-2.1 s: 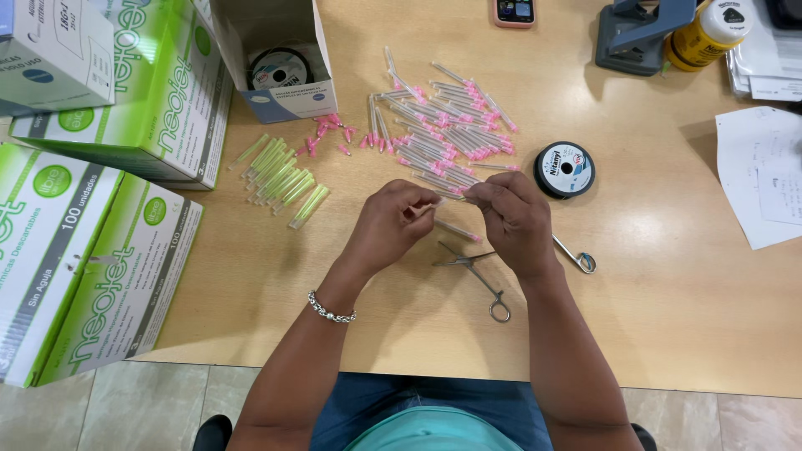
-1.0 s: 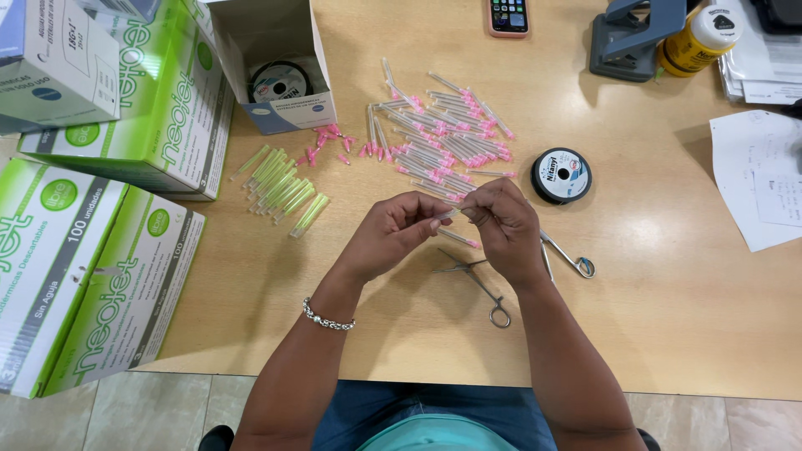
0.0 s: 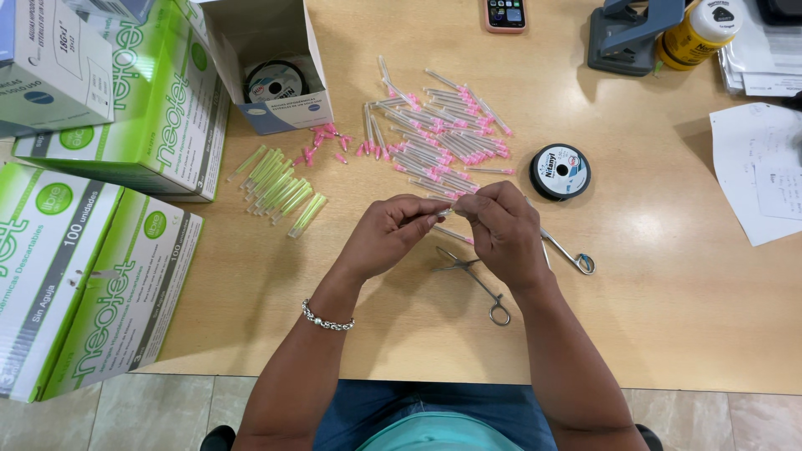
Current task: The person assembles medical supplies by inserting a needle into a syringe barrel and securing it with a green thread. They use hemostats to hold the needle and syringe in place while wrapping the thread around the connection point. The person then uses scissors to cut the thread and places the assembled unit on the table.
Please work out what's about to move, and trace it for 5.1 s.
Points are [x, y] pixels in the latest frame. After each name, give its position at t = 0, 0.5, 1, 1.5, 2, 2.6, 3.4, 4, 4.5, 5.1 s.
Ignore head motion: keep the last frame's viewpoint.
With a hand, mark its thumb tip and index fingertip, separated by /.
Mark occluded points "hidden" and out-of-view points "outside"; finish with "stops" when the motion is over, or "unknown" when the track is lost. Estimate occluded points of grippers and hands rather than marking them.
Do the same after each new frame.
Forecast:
clear needle cap with green thread inside: [445, 212] [443, 214] [439, 217] [448, 217] [453, 221] [437, 217] [442, 234] stops
left hand: [439, 219]/[450, 202] [440, 217]/[448, 206] [438, 222]/[443, 212] [451, 220]/[448, 215] [448, 225]/[446, 220] [433, 219]/[434, 219] [440, 232]/[439, 229] stops
right hand: [462, 202]/[456, 206] [458, 204]/[452, 207] [448, 216]/[440, 216] [447, 228]/[443, 190] [460, 221]/[456, 213] [450, 242]/[456, 191] [446, 245]/[445, 218] [441, 241]/[443, 218] [446, 232]/[443, 221] [448, 229]/[449, 222]

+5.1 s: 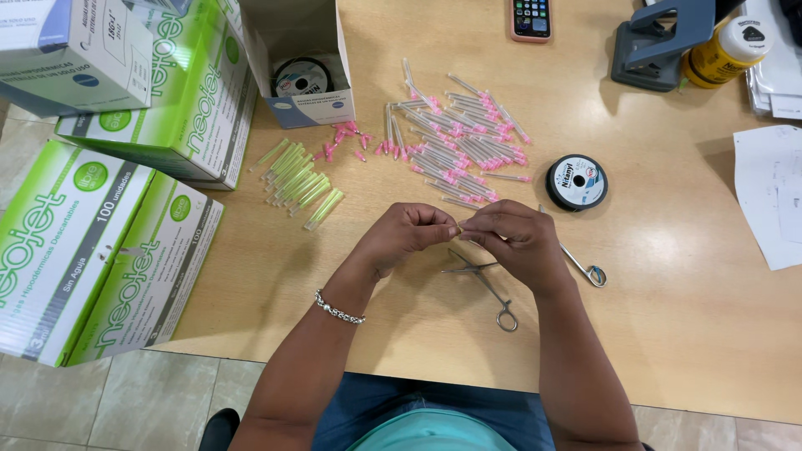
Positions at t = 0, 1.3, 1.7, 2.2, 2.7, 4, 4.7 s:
black spool of green thread: [576, 182] [576, 182] [576, 182] [576, 182] [576, 182] [571, 180] [513, 196]
clear needle cap with green thread inside: [459, 229] [321, 201] stops
clear needle cap: hidden [459, 237] [459, 237] hidden hidden [381, 197] [370, 194]
left hand: [453, 236]/[456, 230] [383, 235]/[385, 231] [330, 200]/[321, 196] [457, 235]/[458, 210] [448, 254]/[444, 250] [385, 202]/[374, 175] [464, 235]/[456, 193]
right hand: [463, 231]/[464, 224] [491, 223]/[530, 176] [504, 203]/[507, 178] [463, 239]/[464, 230] [466, 224]/[457, 217] [535, 183]/[572, 157] [484, 224]/[539, 162]

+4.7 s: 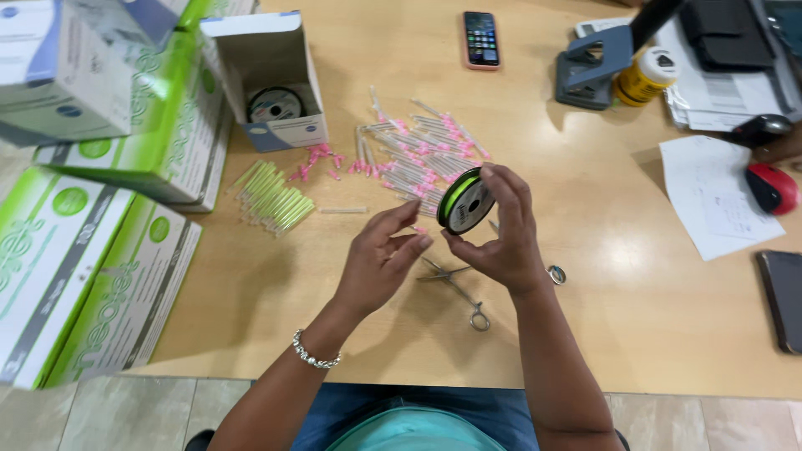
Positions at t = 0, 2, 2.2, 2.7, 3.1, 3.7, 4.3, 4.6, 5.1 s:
black spool of green thread: [467, 202] [542, 361] [584, 310] [579, 307] [528, 277] [549, 220] [525, 192] stops
steel scissors: [549, 269] [549, 269] [549, 269] [549, 269] [549, 269] [549, 269] [549, 269] [526, 239] [533, 253]
length of green thread: hidden [303, 180] [292, 171] [389, 219] [455, 262] [513, 196] [482, 218] [476, 249] [490, 256]
right hand: [444, 229]/[486, 170] [537, 354]/[497, 339] [592, 300]/[554, 300] [566, 280]/[557, 285] [514, 251]/[507, 255] [538, 201]/[547, 189] [532, 156]/[542, 158] [531, 279]/[541, 256] [537, 299]/[549, 278]

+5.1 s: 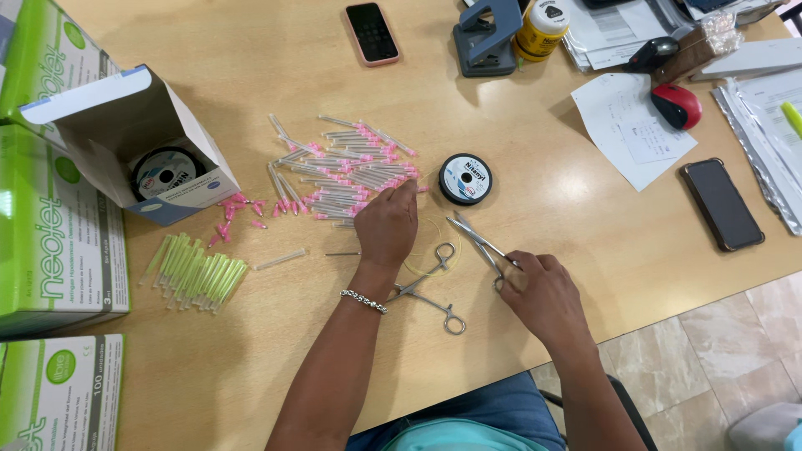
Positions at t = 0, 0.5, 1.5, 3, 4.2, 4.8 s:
steel scissors: [486, 248] [493, 254] [449, 199] [492, 249] stops
needle with pink hub: [345, 254] [345, 254] [345, 254] [345, 254] [317, 212] [314, 224]
length of green thread: [447, 257] [437, 244] [417, 193] [402, 363] [381, 223] [368, 243]
left hand: [412, 191]/[415, 184] [413, 192]/[416, 184] [410, 188]/[415, 181] [401, 309]/[406, 305] [318, 216]/[314, 216] [315, 224]/[304, 208]
right hand: [506, 284]/[511, 258] [525, 282]/[520, 266] [449, 205]/[449, 229] [408, 303]/[405, 298] [381, 223]/[384, 210] [375, 241]/[373, 237]

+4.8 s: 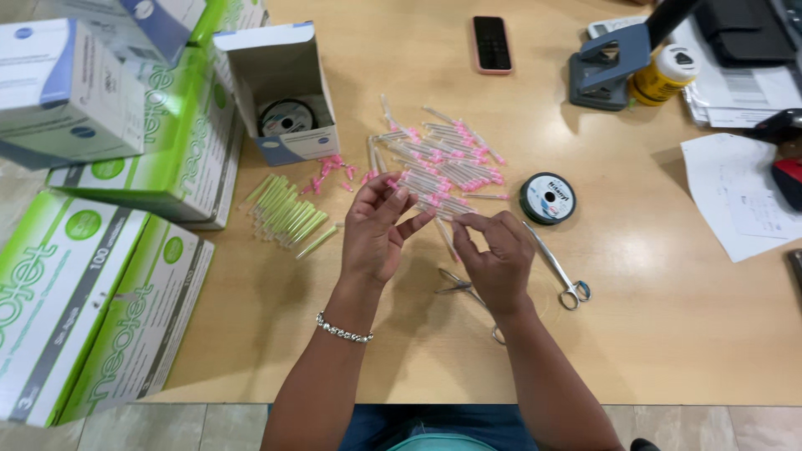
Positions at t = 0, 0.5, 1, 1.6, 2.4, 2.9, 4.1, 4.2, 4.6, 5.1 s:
needle with pink hub: [405, 190] [415, 194] [414, 195] [414, 194] [416, 197] [412, 196] [419, 206] [423, 202] [457, 210] [429, 203]
length of green thread: [450, 220] [449, 223] [447, 226] [448, 227] [447, 224] [448, 226] [439, 297] [437, 302] [445, 306] hidden
left hand: [405, 191]/[399, 175] [412, 194]/[407, 179] [414, 196]/[410, 182] [415, 195]/[408, 181] [415, 196]/[408, 183] [409, 195]/[403, 183] [410, 194]/[387, 168] [424, 200]/[400, 174] [457, 223]/[454, 205] [427, 203]/[420, 183]
right hand: [456, 221]/[458, 215] [456, 225]/[455, 223] [455, 225]/[455, 227] [456, 226]/[458, 228] [450, 227]/[455, 221] [454, 228]/[460, 228] [444, 233]/[463, 223] [441, 234]/[466, 219] [451, 214]/[463, 192] unknown

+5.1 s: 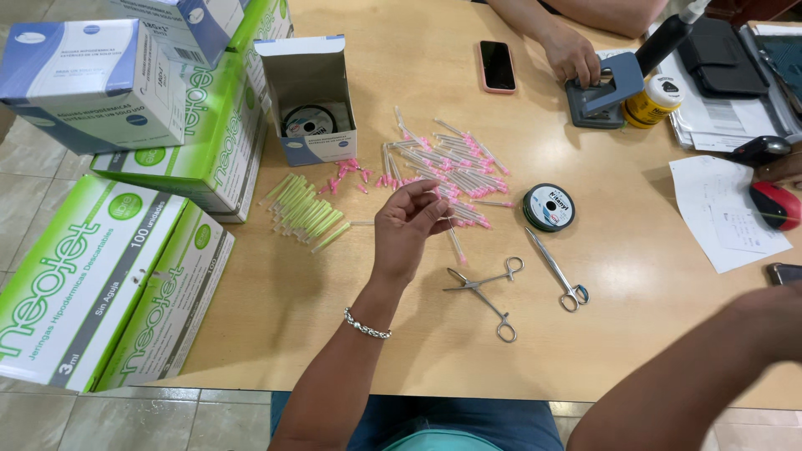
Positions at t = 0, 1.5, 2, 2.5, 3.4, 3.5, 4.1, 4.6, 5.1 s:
needle with pink hub: [445, 203] [455, 213] [456, 214] [455, 213] [447, 205] [447, 205] [450, 208] [423, 193] [385, 168]
length of green thread: hidden [456, 194] [465, 188] [455, 193] [447, 193] [448, 193] [449, 193] [413, 183] [379, 119]
left hand: [443, 203]/[437, 184] [456, 216]/[453, 198] [457, 218]/[453, 197] [457, 217]/[453, 197] [447, 209]/[445, 191] [448, 209]/[446, 192] [452, 211]/[451, 195] [423, 196]/[419, 182] [387, 173]/[374, 156]

